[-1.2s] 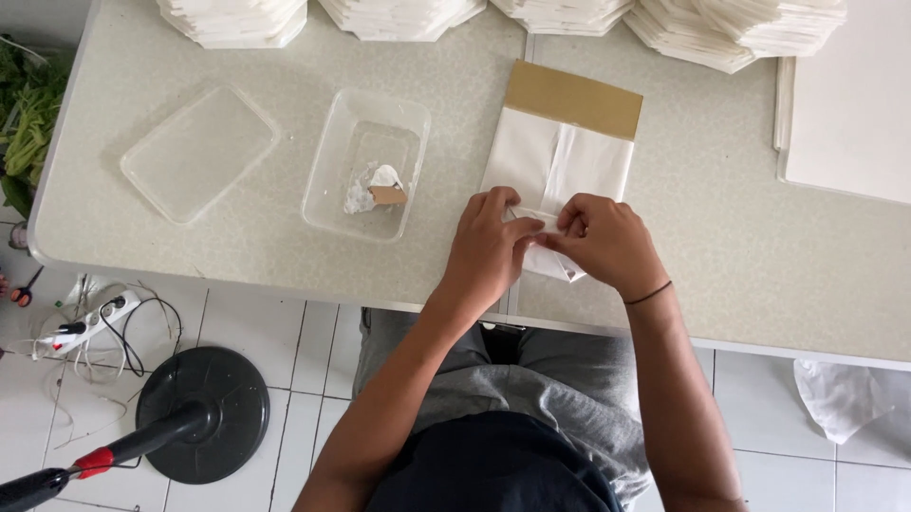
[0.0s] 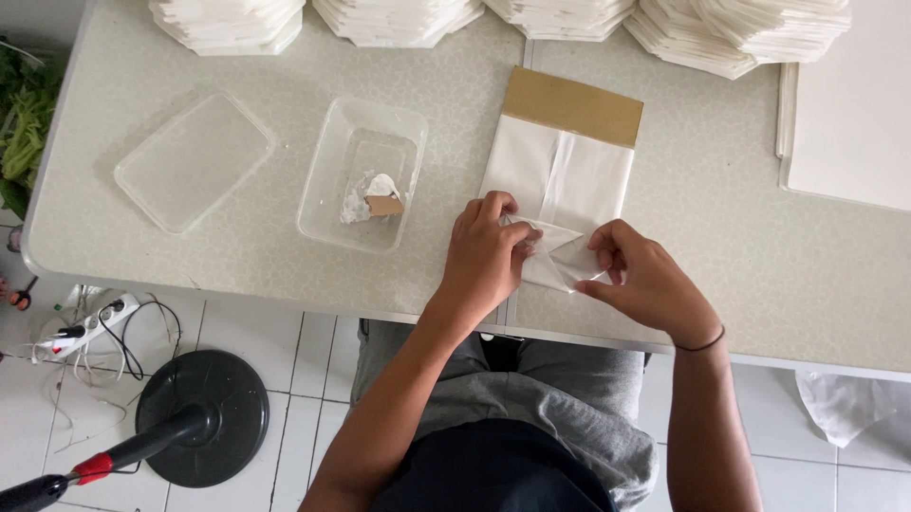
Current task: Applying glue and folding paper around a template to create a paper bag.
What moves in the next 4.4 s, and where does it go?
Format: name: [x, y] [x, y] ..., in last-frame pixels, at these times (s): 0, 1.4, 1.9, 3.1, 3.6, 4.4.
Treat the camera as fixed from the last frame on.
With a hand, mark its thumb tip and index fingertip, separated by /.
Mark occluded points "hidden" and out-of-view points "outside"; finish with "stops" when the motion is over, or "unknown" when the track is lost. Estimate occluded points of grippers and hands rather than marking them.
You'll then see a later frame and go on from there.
tan cardboard template: [572, 110] [568, 111] [570, 110] [553, 102] stops
left hand: [527, 247]/[533, 238] [518, 306]/[516, 251] [519, 256]/[498, 199] [510, 256]/[483, 205] [530, 259]/[508, 198] [525, 267]/[494, 198]
right hand: [583, 292]/[592, 256] [519, 326]/[544, 268] [515, 323]/[536, 265] [545, 266]/[586, 223] [539, 258]/[579, 214] [535, 264]/[567, 216]

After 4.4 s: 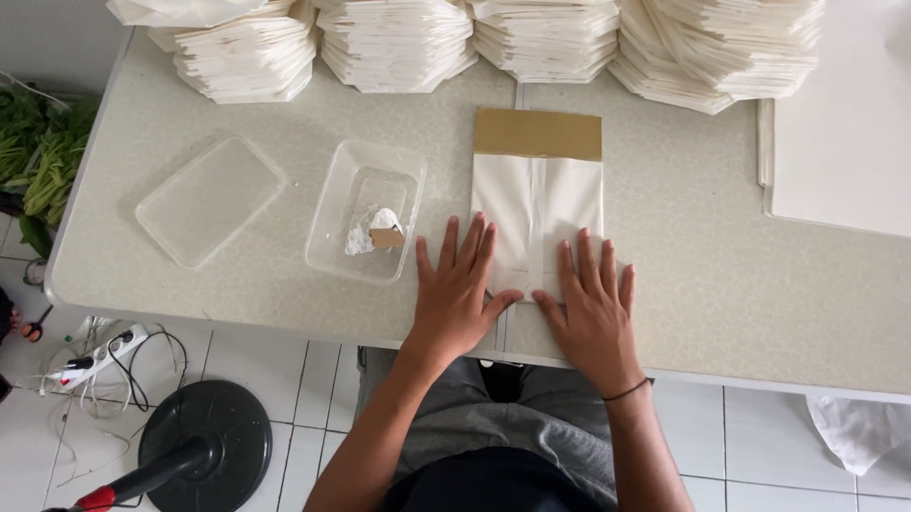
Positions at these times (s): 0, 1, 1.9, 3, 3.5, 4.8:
white paper bag: [537, 229] [536, 232] [594, 267] [583, 196] [580, 204] [569, 217]
tan cardboard template: [538, 137] [541, 136] [590, 162] [544, 88] [539, 95] [508, 99]
left hand: [523, 294]/[491, 229] [492, 290]/[487, 237] [511, 251]/[491, 219] [492, 122]/[497, 109] [486, 110]/[494, 105] [444, 99]/[459, 103]
right hand: [533, 291]/[562, 244] [584, 304]/[597, 263] [636, 303]/[668, 249] [604, 273]/[603, 295] [605, 280]/[607, 307] [624, 281]/[610, 301]

